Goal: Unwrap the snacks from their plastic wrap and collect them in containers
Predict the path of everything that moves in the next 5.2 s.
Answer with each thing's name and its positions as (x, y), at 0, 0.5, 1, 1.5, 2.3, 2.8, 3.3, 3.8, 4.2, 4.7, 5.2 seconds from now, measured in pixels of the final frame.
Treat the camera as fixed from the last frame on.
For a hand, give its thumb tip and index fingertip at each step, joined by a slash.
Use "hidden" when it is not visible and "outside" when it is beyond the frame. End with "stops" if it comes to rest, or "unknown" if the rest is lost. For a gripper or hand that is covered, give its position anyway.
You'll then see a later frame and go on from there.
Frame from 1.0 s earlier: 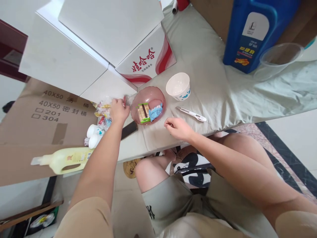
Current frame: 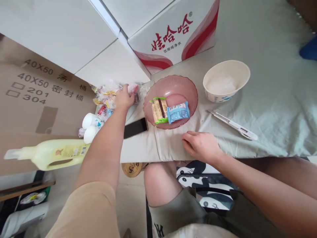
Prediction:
clear plastic wrap: (133, 89) (190, 153) (211, 131) (191, 142) (198, 148) (199, 153) (198, 152) (199, 154) (198, 154) (198, 147) (198, 147)
red and white snack packet: (133, 89) (170, 125) (206, 131) (190, 140) (194, 146) (195, 148) (194, 148) (195, 149) (195, 151) (196, 145) (196, 143)
left hand: (132, 95)/(130, 88) (162, 130)/(163, 122) (196, 145)/(191, 129) (182, 149)/(183, 132) (187, 139)/(187, 130) (189, 141)/(190, 133) (190, 141)/(191, 134) (191, 142)/(192, 135) (193, 149)/(190, 135) (202, 164)/(196, 138) (192, 150)/(197, 144)
right hand: (184, 141)/(185, 144) (192, 136)/(186, 139) (213, 119)/(206, 119) (197, 135)/(192, 124) (209, 136)/(201, 145) (207, 137)/(205, 149) (202, 136)/(205, 147) (200, 136)/(204, 148) (199, 136)/(197, 130) (200, 134)/(201, 130) (198, 136)/(198, 134)

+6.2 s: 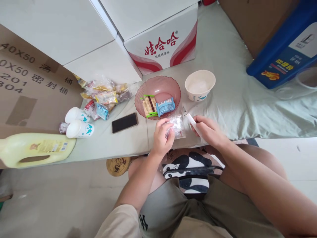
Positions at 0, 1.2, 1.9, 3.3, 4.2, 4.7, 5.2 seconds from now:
clear plastic wrap: (177, 126) (166, 120) (170, 126) (172, 127) (174, 129) (187, 131) (190, 128)
red and white snack packet: (175, 126) (165, 120) (169, 126) (171, 127) (169, 121) (177, 125) (180, 126)
white utility knife: (192, 122) (188, 132) (190, 124) (190, 123) (192, 127) stops
left hand: (172, 129)/(173, 125) (161, 123)/(160, 122) (165, 126)/(165, 125) (167, 125)/(167, 125) (167, 128)/(158, 117) (176, 132)/(168, 119) (181, 132)/(178, 125)
right hand: (196, 126)/(193, 129) (183, 131)/(192, 141) (189, 125)/(188, 122) (190, 124)/(190, 120) (187, 136)/(185, 139) (182, 128)/(183, 117) (181, 128)/(180, 120)

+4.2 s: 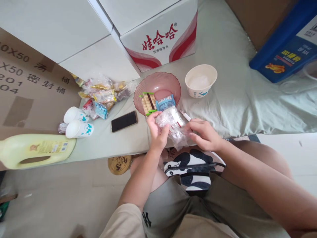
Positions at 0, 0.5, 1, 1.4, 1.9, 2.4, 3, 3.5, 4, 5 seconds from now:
clear plastic wrap: (174, 127) (188, 129) (191, 126) (192, 124) (191, 123) (185, 123) (182, 126) (184, 132) (187, 134) (181, 137)
red and white snack packet: (169, 119) (178, 123) (181, 124) (181, 124) (180, 123) (171, 123) (178, 122) (196, 110) (244, 74) (173, 89)
left hand: (168, 125)/(158, 115) (177, 130)/(168, 116) (182, 129)/(178, 122) (181, 129)/(176, 122) (183, 127)/(175, 122) (166, 118)/(168, 117) (171, 119)/(171, 129) (172, 117)/(172, 127) (175, 117)/(177, 124) (172, 117)/(174, 126)
right hand: (188, 134)/(186, 137) (183, 126)/(184, 115) (182, 126)/(181, 117) (183, 123)/(180, 122) (186, 123)/(182, 121) (204, 114)/(204, 109) (185, 124)/(182, 121) (202, 114)/(201, 110) (244, 81)/(248, 78) (185, 144)/(183, 138)

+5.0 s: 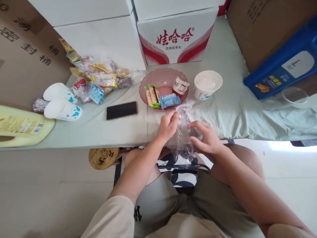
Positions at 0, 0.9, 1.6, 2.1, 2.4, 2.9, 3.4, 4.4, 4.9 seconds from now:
clear plastic wrap: (184, 131) (174, 129) (180, 124) (178, 128) (177, 128) (181, 130) (182, 130) (182, 116) (184, 119)
left hand: (180, 111)/(178, 121) (159, 105)/(158, 115) (165, 117)/(165, 108) (165, 126)/(172, 125) (165, 125)/(166, 126) (170, 124)/(171, 125) (171, 123)/(166, 127) (152, 113)/(149, 117) (163, 117)/(159, 117)
right hand: (188, 138)/(186, 132) (181, 145)/(176, 137) (192, 128)/(189, 129) (189, 129)/(185, 129) (189, 128)/(186, 129) (190, 129)/(186, 129) (193, 126)/(191, 126) (206, 115)/(205, 121) (205, 114)/(206, 121)

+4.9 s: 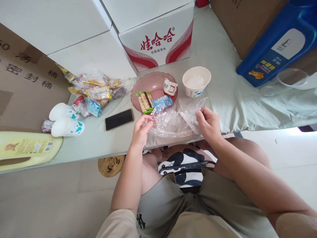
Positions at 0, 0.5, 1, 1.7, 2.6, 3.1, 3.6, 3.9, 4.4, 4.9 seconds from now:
clear plastic wrap: (176, 120) (178, 120) (174, 122) (172, 122) (172, 119) (173, 118) (177, 118) (177, 118) (183, 127) (181, 129)
left hand: (154, 122)/(152, 122) (158, 124)/(155, 125) (151, 122)/(150, 124) (152, 121)/(150, 121) (155, 121)/(154, 122) (159, 123)/(157, 120) (162, 124)/(159, 120) (168, 124)/(164, 120) (176, 140)/(169, 118) (176, 137)/(173, 136)
right hand: (197, 112)/(199, 119) (199, 111)/(199, 118) (200, 113)/(199, 121) (198, 112)/(199, 112) (195, 115)/(196, 111) (195, 115)/(194, 113) (177, 141)/(174, 131) (180, 133)/(174, 130) (192, 139)/(191, 140) (189, 137)/(189, 140)

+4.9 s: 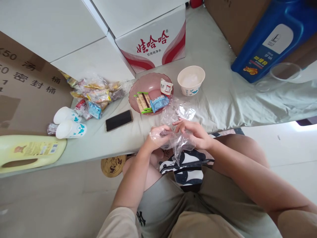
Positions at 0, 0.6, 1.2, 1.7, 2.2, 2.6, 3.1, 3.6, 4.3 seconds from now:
clear plastic wrap: (176, 127) (171, 112) (170, 110) (170, 112) (169, 113) (170, 115) (170, 115) (170, 116) (169, 118)
left hand: (173, 135)/(170, 135) (165, 125)/(162, 127) (165, 122)/(158, 119) (163, 121)/(160, 125) (164, 122)/(160, 127) (165, 123)/(161, 127) (166, 124)/(163, 128) (169, 125)/(165, 130) (165, 127)/(155, 129)
right hand: (183, 134)/(184, 137) (185, 116)/(183, 116) (184, 116)/(184, 108) (182, 118)/(183, 109) (182, 118)/(183, 111) (182, 119)/(182, 112) (182, 119)/(182, 115) (181, 119)/(181, 117) (178, 120)/(180, 106)

